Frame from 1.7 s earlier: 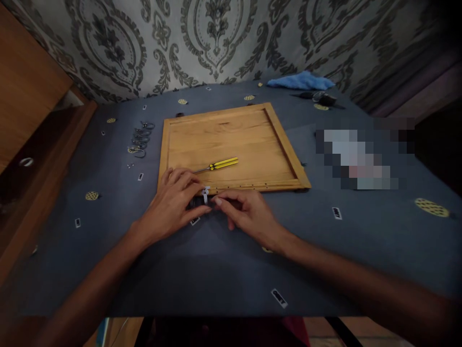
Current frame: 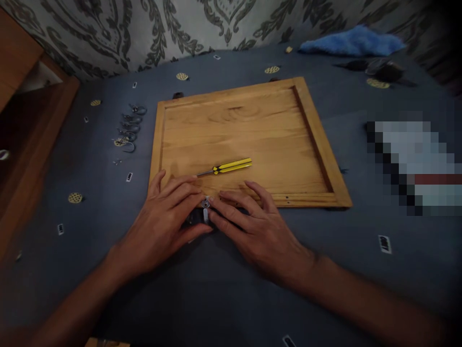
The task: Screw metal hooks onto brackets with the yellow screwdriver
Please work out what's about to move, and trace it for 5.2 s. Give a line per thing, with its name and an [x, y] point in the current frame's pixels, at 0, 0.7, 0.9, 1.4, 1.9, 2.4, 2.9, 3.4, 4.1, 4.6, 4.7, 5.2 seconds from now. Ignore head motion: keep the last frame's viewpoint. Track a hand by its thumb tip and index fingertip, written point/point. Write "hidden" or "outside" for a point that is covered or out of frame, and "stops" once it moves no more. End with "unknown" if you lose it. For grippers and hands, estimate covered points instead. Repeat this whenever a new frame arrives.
silver metal hook bracket: [203, 209] [203, 209] [203, 209] [203, 208] [203, 208] [193, 205] [192, 204] [183, 204] stops
left hand: [208, 221]/[209, 203] [210, 221]/[209, 203] [209, 221]/[208, 203] [210, 221]/[207, 203] [210, 220]/[209, 203] [201, 227]/[193, 195] [203, 228]/[197, 199] [164, 184]/[164, 175] [178, 193]/[178, 183] stops

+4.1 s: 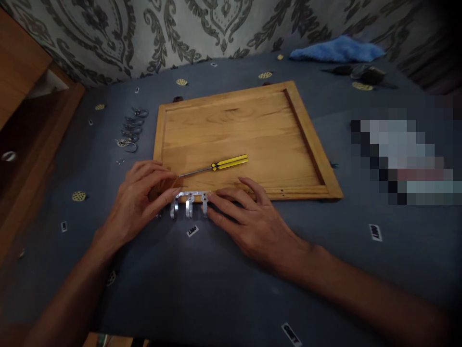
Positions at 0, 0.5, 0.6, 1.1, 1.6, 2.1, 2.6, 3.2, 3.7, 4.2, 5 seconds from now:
left hand: [179, 188]/[179, 179] [178, 189]/[179, 180] [178, 188]/[180, 179] [177, 187]/[179, 179] [178, 188]/[179, 179] [173, 184]/[173, 176] [92, 150]/[100, 146] [109, 165]/[122, 165] [115, 165]/[122, 166] [116, 168]/[122, 169] [121, 171]/[124, 172]

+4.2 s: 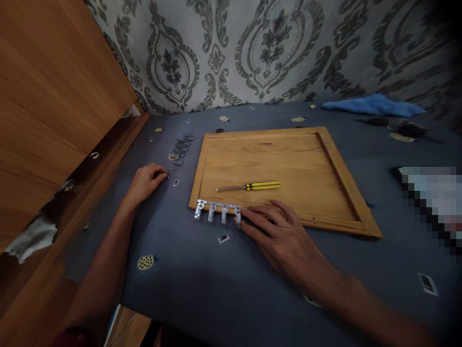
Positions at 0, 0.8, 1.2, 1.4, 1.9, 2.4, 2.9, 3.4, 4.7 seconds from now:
silver metal hook bracket: [217, 209] [217, 209] [217, 209] [217, 209] [217, 209] [217, 209] [224, 210] [227, 216] [230, 211]
small silver screw: [167, 173] [170, 177] hidden hidden hidden hidden [238, 209] stops
left hand: [165, 174]/[168, 176] [169, 177]/[169, 179] [214, 187]/[210, 191] [236, 198]/[230, 205] [239, 200]/[234, 206] [241, 204]/[240, 210] [239, 224]/[240, 201] [238, 229]/[248, 197] [236, 226]/[242, 197]
right hand: [252, 227]/[236, 224] [250, 227]/[236, 223] [247, 229]/[235, 223] [246, 227]/[235, 223] [244, 227]/[233, 222] [245, 229]/[234, 221] [245, 226]/[235, 222] [246, 229]/[234, 223] [269, 199]/[259, 185]

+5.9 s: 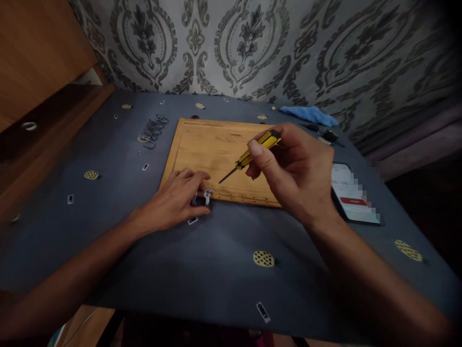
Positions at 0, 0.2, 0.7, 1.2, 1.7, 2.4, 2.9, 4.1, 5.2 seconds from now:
yellow and black screwdriver: [251, 154] [249, 157] [239, 163] [234, 164] [216, 157] [213, 157] [210, 159] [220, 155] [211, 159]
left hand: [206, 209]/[211, 182] [207, 209]/[211, 182] [206, 208]/[211, 182] [207, 209]/[211, 183] [207, 208]/[209, 185] [206, 208]/[206, 188] [206, 208]/[204, 188] [206, 208]/[208, 183] [207, 208]/[203, 190]
right hand: [238, 146]/[254, 156] [237, 146]/[254, 159] [231, 151]/[241, 163] [220, 158]/[238, 167] [190, 150]/[217, 153] [191, 160]/[220, 145] [187, 162]/[219, 157] [197, 152]/[218, 153] [191, 165]/[222, 160]

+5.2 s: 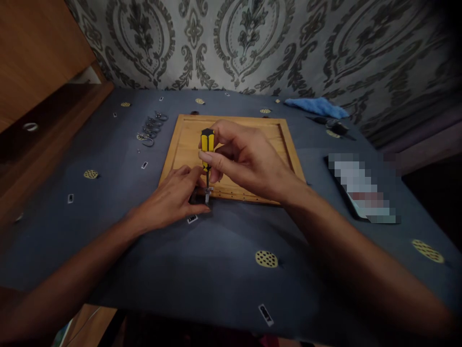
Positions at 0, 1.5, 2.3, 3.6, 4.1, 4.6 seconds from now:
yellow and black screwdriver: [207, 154] [202, 149] [219, 147] [229, 165] [227, 165] [223, 164]
left hand: [207, 206]/[203, 188] [207, 206]/[203, 185] [207, 208]/[210, 175] [208, 207]/[210, 176] [208, 207]/[210, 178] [206, 207]/[208, 179]
right hand: [185, 162]/[219, 156] [184, 154]/[210, 151] [195, 146]/[228, 150] [211, 165]/[231, 171] [207, 165]/[230, 172] [202, 165]/[227, 173]

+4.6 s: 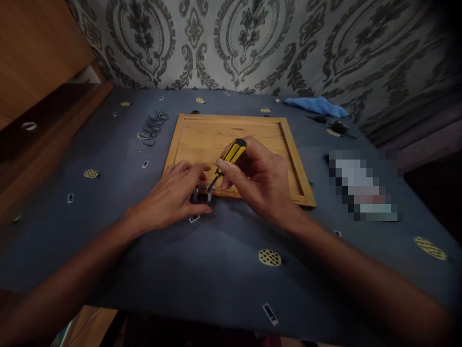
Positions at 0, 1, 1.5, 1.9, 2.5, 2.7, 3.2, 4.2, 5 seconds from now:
yellow and black screwdriver: [227, 161] [228, 162] [239, 155] [235, 159] [207, 149] [203, 148] [203, 144] [231, 151] [219, 151]
right hand: [206, 162]/[231, 171] [207, 167]/[230, 173] [222, 155]/[243, 164] [216, 161]/[238, 166] [184, 153]/[215, 157] [181, 147]/[209, 153] [188, 145]/[206, 147] [214, 148]/[232, 152] [196, 153]/[227, 151]

